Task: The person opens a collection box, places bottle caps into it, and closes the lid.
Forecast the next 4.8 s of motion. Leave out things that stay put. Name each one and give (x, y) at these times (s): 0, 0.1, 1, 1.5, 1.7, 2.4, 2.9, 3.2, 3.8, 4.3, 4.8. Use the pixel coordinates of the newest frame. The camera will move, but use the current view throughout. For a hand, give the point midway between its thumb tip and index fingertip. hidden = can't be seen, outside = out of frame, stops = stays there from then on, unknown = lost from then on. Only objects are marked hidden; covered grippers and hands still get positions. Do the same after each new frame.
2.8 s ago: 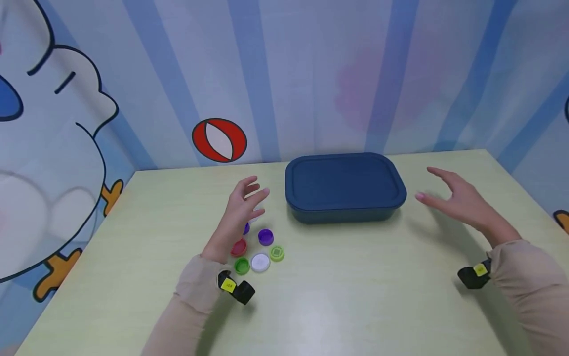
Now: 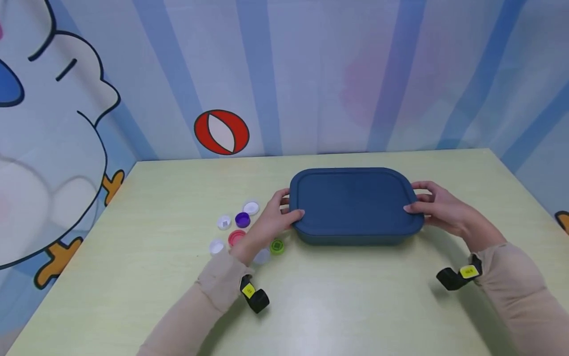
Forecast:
dark blue plastic box: (357, 223) (357, 226) (361, 246) (364, 257) stops
dark blue box lid: (356, 201) (357, 203) (361, 228) (364, 242) (365, 246) (365, 247) (366, 245) (366, 240) (366, 193) (359, 171) (347, 185)
left hand: (296, 197) (296, 200) (296, 219) (295, 232) (295, 235) (291, 233) (291, 233) (290, 227) (293, 188) (297, 169) (295, 180)
right hand: (397, 194) (398, 197) (407, 218) (412, 228) (412, 230) (411, 229) (415, 226) (416, 219) (413, 180) (400, 159) (384, 175)

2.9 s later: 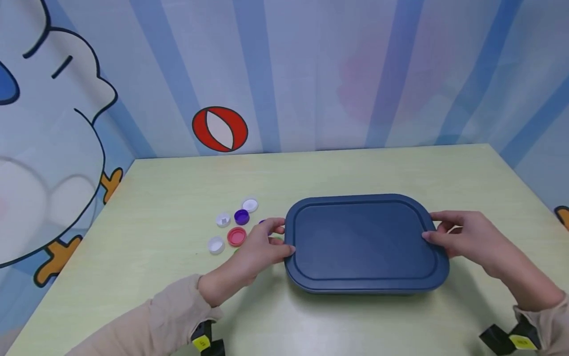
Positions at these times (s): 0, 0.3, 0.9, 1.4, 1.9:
dark blue box lid: (365, 241) (365, 237) (365, 190) (358, 168) (346, 182)
left hand: (290, 230) (289, 224) (292, 185) (296, 166) (294, 177)
right hand: (414, 222) (415, 215) (412, 176) (399, 155) (384, 172)

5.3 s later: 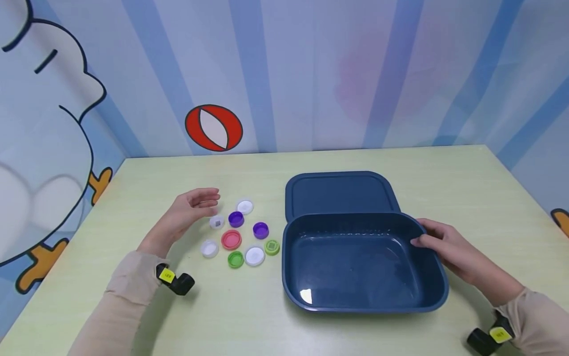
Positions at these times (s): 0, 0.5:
left hand: (222, 198) (222, 217)

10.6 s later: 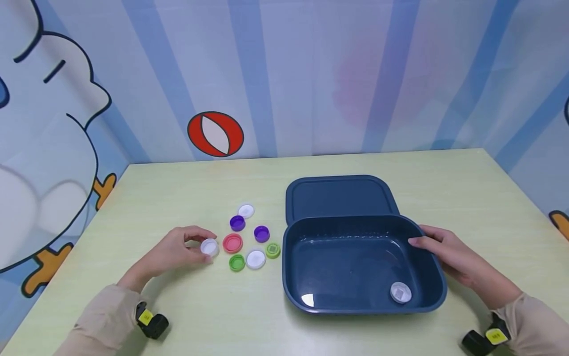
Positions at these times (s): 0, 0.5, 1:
white bottle cap: (209, 247) (220, 240) (234, 235)
left hand: (220, 243) (229, 235) (243, 231)

